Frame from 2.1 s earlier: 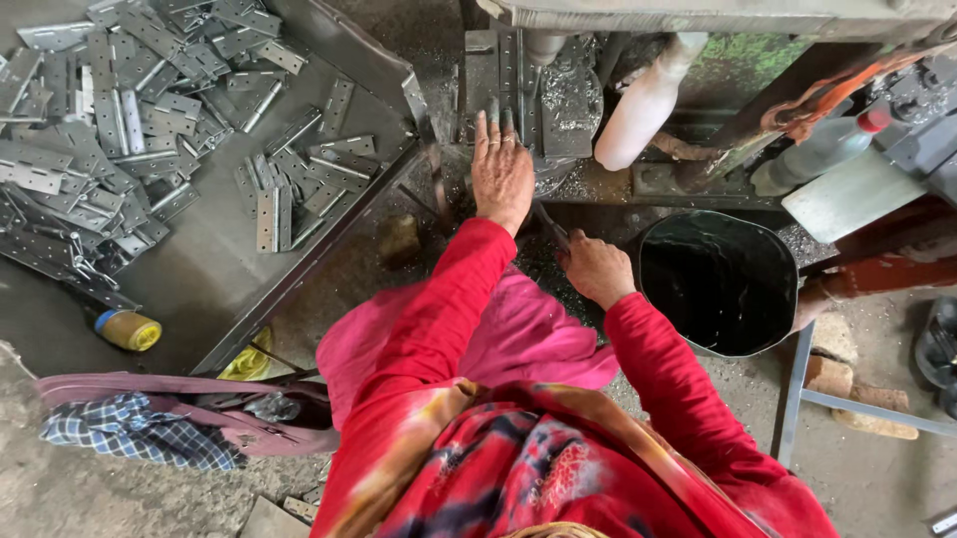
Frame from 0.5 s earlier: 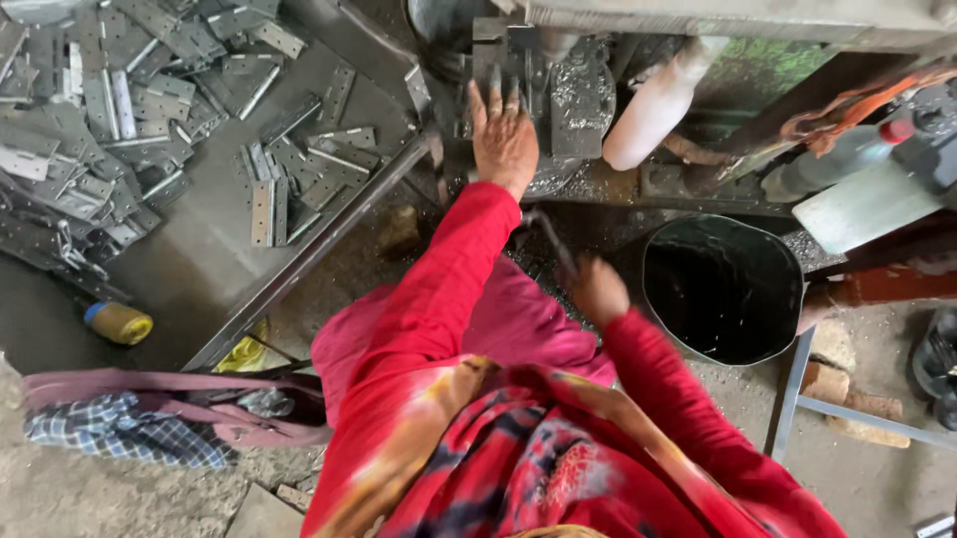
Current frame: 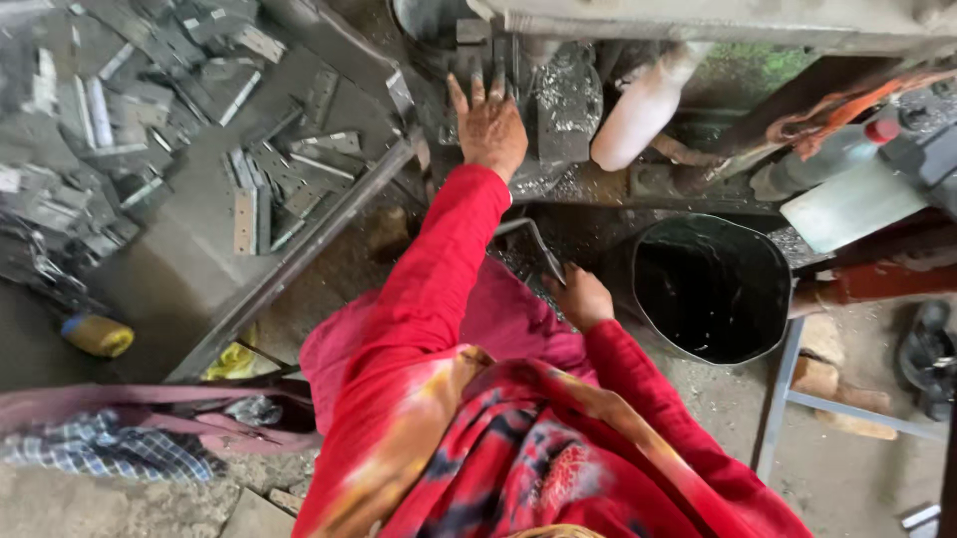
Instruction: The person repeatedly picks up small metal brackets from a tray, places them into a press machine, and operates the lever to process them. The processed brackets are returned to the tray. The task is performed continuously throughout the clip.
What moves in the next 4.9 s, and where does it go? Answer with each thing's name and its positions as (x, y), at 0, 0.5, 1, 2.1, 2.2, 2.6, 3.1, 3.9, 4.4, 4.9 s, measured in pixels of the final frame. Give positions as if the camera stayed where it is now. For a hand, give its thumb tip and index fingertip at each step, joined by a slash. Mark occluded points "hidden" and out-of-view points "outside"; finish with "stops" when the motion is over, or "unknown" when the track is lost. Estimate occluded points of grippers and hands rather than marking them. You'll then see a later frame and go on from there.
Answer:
bent metal press lever: (544, 250) (553, 231) (566, 204) (552, 242) (552, 230) (550, 232) (550, 241) (547, 216) (537, 214) (546, 202)
perforated metal hinge bracket: hidden (529, 183) (524, 137) (512, 88) (512, 83) (506, 69) (512, 77) (512, 77) (512, 77) hidden
small steel hinge brackets: (329, 143) (329, 143) (329, 143) (329, 143) (329, 143) (329, 143) (329, 143) (324, 146) (324, 140) (513, 126)
left hand: (515, 104)/(511, 80) (495, 203)/(504, 190) (509, 172)/(509, 137) (522, 134)/(514, 109) (517, 131)/(512, 121) (518, 126)/(514, 108) (521, 133)/(512, 112) (348, 171)/(318, 147) (342, 147)/(335, 120) (512, 151)/(500, 123)
right hand: (546, 274)/(565, 272) (566, 196)/(589, 187) (557, 199)/(583, 203) (548, 268)/(570, 268) (553, 254)/(578, 256) (551, 254)/(577, 252) (550, 258)/(583, 229) (558, 219)/(578, 212) (550, 220)/(575, 213) (552, 214)/(579, 207)

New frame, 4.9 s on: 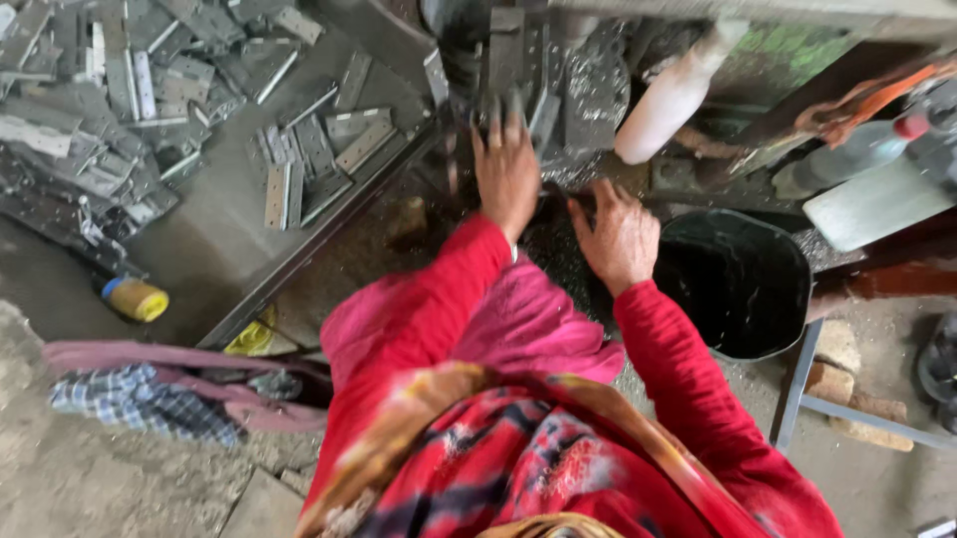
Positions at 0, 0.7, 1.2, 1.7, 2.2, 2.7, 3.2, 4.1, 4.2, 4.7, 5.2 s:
bent metal press lever: (565, 193) (566, 222) (568, 216) (562, 209) (562, 227) (566, 234) (566, 229) stops
small steel hinge brackets: (538, 117) (543, 90) (539, 71) (538, 72) (537, 69) (542, 46) hidden hidden hidden hidden hidden
left hand: (534, 142)/(524, 116) (543, 145)/(532, 123) (539, 145)/(533, 122) (542, 130)/(538, 114) (540, 114)/(536, 95) (546, 95)/(543, 79) (528, 198)/(529, 183) (553, 157)/(535, 128) (551, 165)/(534, 147) (553, 135)/(533, 120) (535, 135)/(529, 118)
right hand: (571, 205)/(597, 199) (562, 244)/(592, 241) (568, 241)/(595, 242) (568, 242)/(596, 245) (568, 246)/(593, 245) (565, 261)/(591, 254) (563, 247)/(591, 244) (562, 240)/(592, 235) (559, 242)/(590, 235) (564, 244)/(595, 238) (568, 248)/(595, 248)

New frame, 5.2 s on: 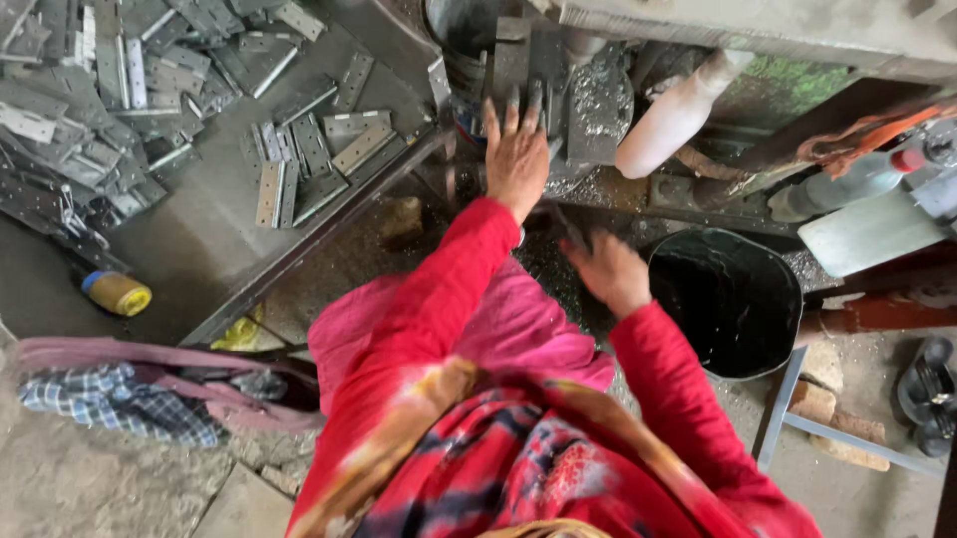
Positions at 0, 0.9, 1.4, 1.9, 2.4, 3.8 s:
shiny steel hinge brackets: (362, 146) (362, 146) (362, 146) (385, 146) (488, 152) (541, 69)
left hand: (542, 135)/(536, 117) (544, 117)/(541, 90) (511, 142)/(515, 109) (368, 158)/(367, 150) (473, 157)/(471, 128) (542, 127)/(540, 109)
right hand: (568, 250)/(595, 252) (568, 251)/(594, 254) (568, 263)/(598, 243) (583, 200)/(601, 205) (580, 198)/(603, 201) (568, 262)/(596, 258)

